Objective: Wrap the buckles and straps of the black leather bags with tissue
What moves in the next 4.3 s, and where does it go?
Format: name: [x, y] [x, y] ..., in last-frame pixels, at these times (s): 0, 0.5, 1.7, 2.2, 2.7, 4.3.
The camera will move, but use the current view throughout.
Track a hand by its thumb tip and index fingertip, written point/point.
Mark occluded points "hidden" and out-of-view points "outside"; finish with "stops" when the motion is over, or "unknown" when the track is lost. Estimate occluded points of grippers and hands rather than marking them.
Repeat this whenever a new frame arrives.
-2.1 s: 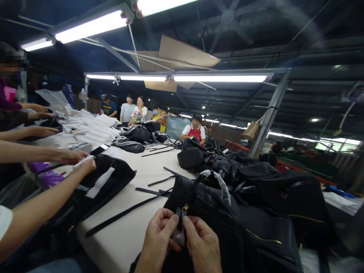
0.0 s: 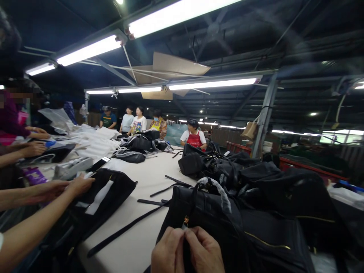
small white tissue wrap: [185, 233] [183, 248] hidden hidden [187, 238] [184, 236]
left hand: [179, 237]/[188, 240] [175, 225]/[180, 242] unknown
right hand: [181, 227]/[184, 241] [184, 223]/[185, 243] outside unknown

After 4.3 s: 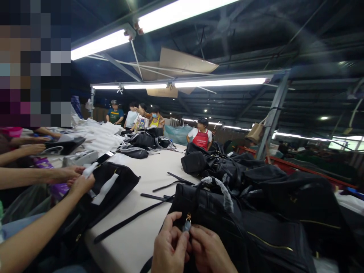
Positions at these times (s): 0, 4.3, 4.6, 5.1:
black leather backpack with gold hardware: [276, 244] [252, 241] [251, 240] [251, 237]
left hand: [190, 228]/[183, 217] [204, 224]/[216, 215] [193, 204]/[198, 196] [242, 267]/[244, 251]

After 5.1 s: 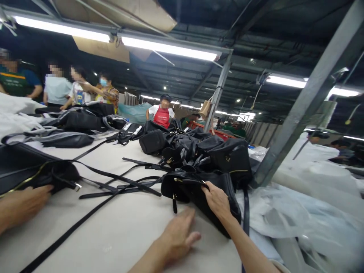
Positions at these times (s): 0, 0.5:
left hand: [198, 235]/[199, 218] [105, 256]/outside

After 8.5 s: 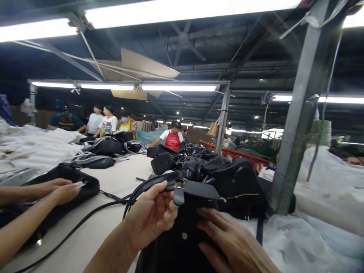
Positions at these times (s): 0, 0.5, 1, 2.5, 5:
black leather backpack with gold hardware: [179, 231] [182, 245] [180, 250] [189, 243] [178, 220]
left hand: [168, 183]/[174, 197] [164, 182]/[178, 192] [169, 222]/[171, 220] [164, 260]/[173, 258] [236, 245]/[243, 255]
right hand: [203, 230]/[191, 216] [188, 216]/[177, 198] [186, 235]/[166, 223] [178, 219]/[177, 224] unknown

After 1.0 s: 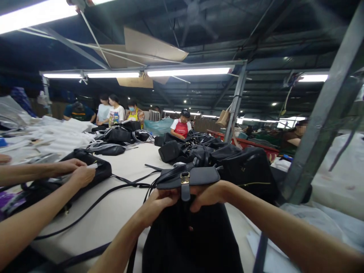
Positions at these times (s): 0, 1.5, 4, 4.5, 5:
black leather backpack with gold hardware: [189, 227] [198, 222] [187, 201] stops
left hand: [178, 203]/[180, 201] [174, 235]/[182, 234] [245, 228]/[252, 237] [243, 225]/[252, 233] [244, 226]/[252, 236]
right hand: [194, 215]/[175, 204] [186, 201]/[186, 205] unknown

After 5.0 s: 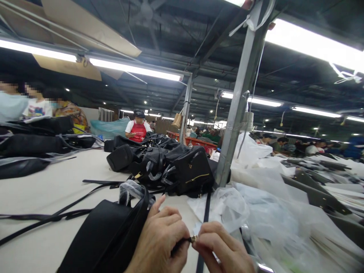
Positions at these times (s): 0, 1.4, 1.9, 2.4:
black leather backpack with gold hardware: [114, 237] [109, 241] [104, 240] [98, 259]
left hand: [181, 238]/[187, 248] [181, 229]/[186, 239] [172, 225]/[173, 236] [178, 256]/[178, 272]
right hand: [198, 243]/[196, 253] [198, 243]/[190, 246] unknown

